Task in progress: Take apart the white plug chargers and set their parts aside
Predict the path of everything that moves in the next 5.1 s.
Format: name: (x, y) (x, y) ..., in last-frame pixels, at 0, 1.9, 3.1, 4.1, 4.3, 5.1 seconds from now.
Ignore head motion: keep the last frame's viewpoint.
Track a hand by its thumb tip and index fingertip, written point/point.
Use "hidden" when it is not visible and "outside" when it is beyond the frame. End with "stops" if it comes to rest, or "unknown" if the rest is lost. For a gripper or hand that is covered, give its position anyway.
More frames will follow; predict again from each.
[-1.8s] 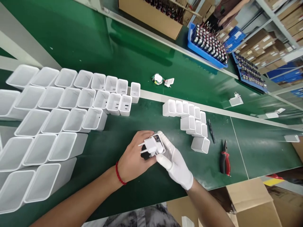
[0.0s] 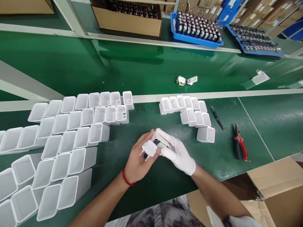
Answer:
white charger with plug cap: (155, 144) (191, 75) (194, 90) stops
circuit board with white plug cap: (182, 81) (182, 81) (209, 104) (153, 144) (154, 143) (158, 141)
white charger shell: (188, 117) (188, 117) (174, 136) (155, 146) stops
left hand: (165, 149)/(163, 132) (169, 152)/(172, 140) (180, 144)/(182, 130) (163, 151)/(164, 134) stops
right hand: (170, 152)/(164, 130) (196, 82)/(202, 67) (215, 119)/(212, 97) (170, 145)/(173, 140) (171, 147)/(171, 139) (171, 147)/(170, 139)

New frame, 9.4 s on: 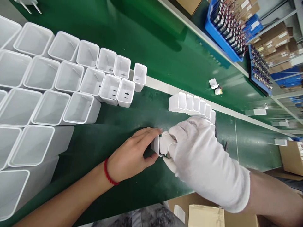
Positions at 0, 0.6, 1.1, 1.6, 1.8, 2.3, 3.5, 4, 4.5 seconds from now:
circuit board with white plug cap: (164, 144) (165, 143) (164, 145) (144, 138) (137, 141) (159, 146) (156, 163) (166, 158) (165, 154)
white charger shell: (157, 145) (163, 144) (163, 147) (142, 138) (134, 143) (157, 148) (158, 157) (168, 160) (166, 159)
circuit board with yellow transformer and plug cap: (218, 91) (224, 91) (233, 91) (193, 112) (165, 126) (168, 126) stops
left hand: (161, 151)/(170, 133) (165, 144)/(171, 131) (169, 145)/(173, 132) (162, 150)/(153, 129) (161, 151)/(145, 129) (165, 164)/(168, 139) (164, 169)/(171, 146) (162, 160)/(172, 140) (161, 158)/(171, 135)
right hand: (178, 148)/(180, 143) (232, 94)/(241, 91) (236, 92)/(243, 90) unknown

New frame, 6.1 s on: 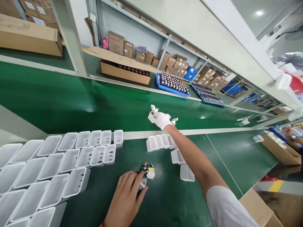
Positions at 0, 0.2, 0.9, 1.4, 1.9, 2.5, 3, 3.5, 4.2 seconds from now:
circuit board with white plug cap: (154, 114) (179, 134) stops
white charger shell: (152, 117) (178, 138) stops
circuit board with white plug cap: (170, 119) (170, 117) (183, 129) (184, 175) (164, 210) (156, 209) stops
white charger shell: (151, 144) (151, 144) (151, 144) (148, 152) (150, 213) (150, 210) stops
left hand: (152, 187)/(153, 176) (149, 185)/(151, 174) (160, 154)/(158, 137) (161, 156)/(163, 145) (159, 221)/(159, 197) (158, 216)/(160, 193) stops
right hand: (158, 118)/(162, 117) (172, 116)/(178, 114) (188, 133)/(187, 125) (199, 192)/(191, 163) (180, 218)/(175, 194) (170, 212)/(170, 203) (168, 212)/(168, 202) (170, 210)/(168, 207) (171, 208)/(170, 207)

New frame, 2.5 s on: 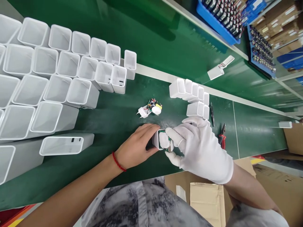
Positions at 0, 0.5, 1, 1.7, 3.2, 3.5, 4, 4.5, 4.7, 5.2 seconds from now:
circuit board with white plug cap: (164, 140) (164, 139) (163, 139) (163, 139) (150, 125) (154, 134) (153, 131) (149, 132) (150, 136) (152, 138)
white charger shell: (158, 139) (158, 139) (158, 138) (157, 139) (153, 130) (154, 130) (155, 130) (158, 131) (158, 136) (155, 142)
left hand: (164, 146)/(170, 130) (162, 146)/(169, 131) (162, 145)/(170, 130) (161, 146)/(170, 130) (154, 133)/(157, 116) (156, 139)/(162, 120) (157, 139)/(162, 117) (153, 145)/(156, 126) (153, 148)/(156, 129) (158, 145)/(160, 127)
right hand: (179, 146)/(181, 140) (177, 146)/(178, 139) (179, 145)/(177, 143) (180, 144)/(179, 143) (160, 141)/(150, 126) (165, 142)/(152, 123) (164, 140)/(155, 117) (157, 136)/(149, 134) (158, 135)/(150, 137) (151, 147)/(150, 131)

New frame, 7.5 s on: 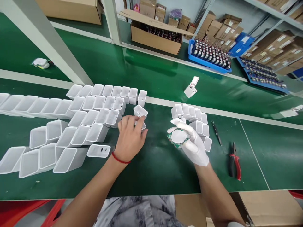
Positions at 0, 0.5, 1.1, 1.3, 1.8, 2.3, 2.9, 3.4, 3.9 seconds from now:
circuit board with yellow transformer and plug cap: (178, 137) (172, 131) (170, 131) (168, 132) (164, 134) (165, 135) (165, 134) (164, 133) (161, 134)
white charger shell with port slots: (140, 125) (157, 138) (160, 148) (161, 147) (160, 143) (160, 145) (161, 146) (160, 145) (160, 144)
left hand: (151, 129)/(151, 119) (164, 146)/(161, 127) (166, 162)/(168, 137) (166, 154)/(170, 138) (168, 150)/(170, 135) (168, 149)/(170, 136) (165, 148)/(169, 137) (166, 149)/(170, 138) (167, 145)/(166, 133)
right hand: (193, 144)/(186, 126) (182, 148)/(207, 116) (181, 148)/(199, 117) (179, 149)/(200, 118) (173, 153)/(195, 120) (172, 154)/(191, 123) (173, 154)/(189, 124) (171, 152)/(186, 122) (169, 147)/(166, 129)

